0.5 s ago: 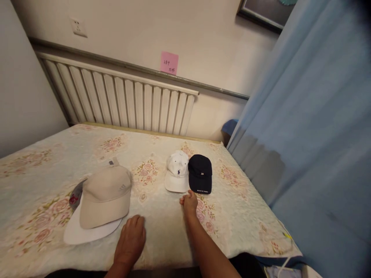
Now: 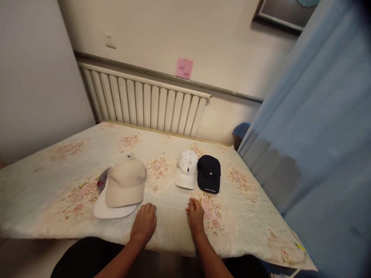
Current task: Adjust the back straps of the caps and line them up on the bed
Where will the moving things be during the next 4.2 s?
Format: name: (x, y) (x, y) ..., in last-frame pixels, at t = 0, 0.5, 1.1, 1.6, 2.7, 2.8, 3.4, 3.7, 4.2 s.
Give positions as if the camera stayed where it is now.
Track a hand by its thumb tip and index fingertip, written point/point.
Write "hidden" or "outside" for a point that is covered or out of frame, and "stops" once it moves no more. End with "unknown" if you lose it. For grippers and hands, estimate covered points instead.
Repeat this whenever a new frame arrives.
beige cap: (126, 181) (126, 181) (126, 181) (125, 181) (150, 185) (156, 189) (182, 221) (185, 228) (184, 238)
left hand: (152, 214)/(155, 214) (151, 214)/(154, 213) (134, 208)/(134, 210) (128, 201)/(127, 199) (144, 214)/(143, 203) (149, 222)/(149, 209) (172, 262)/(174, 252) (169, 242)/(176, 229) (172, 228)/(178, 219)
right hand: (191, 204)/(189, 199) (190, 216)/(187, 213) (191, 217)/(187, 214) (191, 217)/(187, 214) (191, 215)/(188, 215) (191, 214)/(189, 213) unknown

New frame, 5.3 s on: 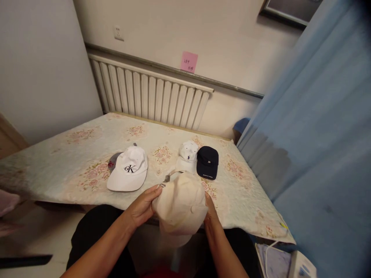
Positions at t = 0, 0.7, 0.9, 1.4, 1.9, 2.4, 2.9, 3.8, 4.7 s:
beige cap: (180, 207) (177, 208) (177, 208) (174, 213) (175, 204) (172, 193) (166, 182) (171, 181) (172, 181)
left hand: (164, 189)/(170, 186) (157, 187)/(159, 184) (157, 187)/(159, 184) (167, 179)/(170, 176) (160, 176)/(163, 174) (168, 183)/(167, 178) (167, 181)/(165, 181) (169, 176)/(171, 169) (175, 181)/(176, 172)
right hand: (197, 191)/(194, 188) (203, 190)/(198, 186) (204, 188)/(199, 184) (193, 195)/(184, 194) (186, 215)/(175, 215) (187, 204)/(182, 201) (180, 211)/(176, 195) (184, 199)/(184, 183) (183, 192)/(189, 176)

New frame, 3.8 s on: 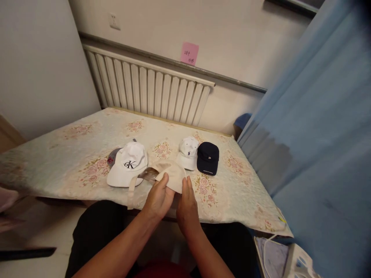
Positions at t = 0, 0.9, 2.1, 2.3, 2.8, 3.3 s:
beige cap: (172, 177) (173, 178) (186, 199) (184, 199) (179, 198) (175, 195)
left hand: (169, 173)/(171, 165) (175, 178)/(176, 168) (139, 190)/(140, 191) (153, 201)/(152, 199) (165, 198)/(166, 194) (159, 190)/(163, 187)
right hand: (184, 195)/(185, 179) (184, 188)/(189, 172) (200, 186)/(199, 174) (201, 183)/(201, 172) (201, 184)/(201, 174) (199, 188)/(199, 174)

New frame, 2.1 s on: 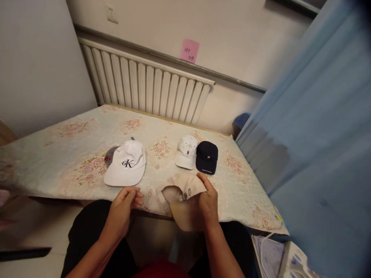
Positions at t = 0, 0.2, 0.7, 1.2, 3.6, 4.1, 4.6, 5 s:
beige cap: (185, 198) (184, 199) (179, 198) (175, 195) (188, 185) (179, 183) (161, 187) (163, 195)
left hand: (138, 190)/(140, 190) (152, 201)/(151, 199) (165, 197)/(166, 193) (159, 190)/(163, 187) (179, 200)/(182, 192) unknown
right hand: (200, 185)/(199, 174) (202, 183)/(201, 172) (201, 184)/(201, 174) (199, 187)/(199, 174) (169, 185)/(163, 181) (161, 190)/(155, 183) (160, 206)/(154, 209) (170, 212)/(166, 217)

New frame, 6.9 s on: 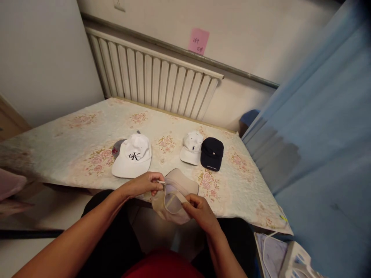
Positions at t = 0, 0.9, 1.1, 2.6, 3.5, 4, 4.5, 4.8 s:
left hand: (164, 188)/(164, 187) (177, 189)/(173, 188) (176, 194)/(176, 188) (176, 194)/(175, 188) (167, 190)/(168, 185) (169, 193)/(170, 188) stops
right hand: (184, 203)/(184, 207) (177, 193)/(176, 190) (175, 196)/(175, 195) (187, 186)/(183, 187) (179, 191)/(178, 196) (178, 192)/(177, 198) stops

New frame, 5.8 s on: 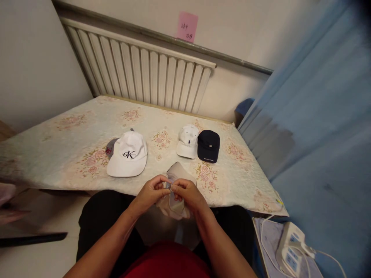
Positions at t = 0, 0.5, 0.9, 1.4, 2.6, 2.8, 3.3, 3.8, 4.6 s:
left hand: (170, 190)/(169, 184) (173, 191)/(171, 184) (172, 192)/(170, 185) (161, 188)/(163, 188) (166, 186)/(167, 184) (165, 188)/(166, 186) (164, 174)/(168, 185) (164, 191)/(160, 193) (163, 192)/(158, 196)
right hand: (172, 187)/(173, 191) (172, 188)/(174, 190) (173, 191)/(175, 194) (175, 196)/(175, 196) (180, 198)/(180, 198) (179, 197)/(180, 198) (179, 195)/(179, 198) (181, 213)/(177, 207) (180, 209)/(178, 204)

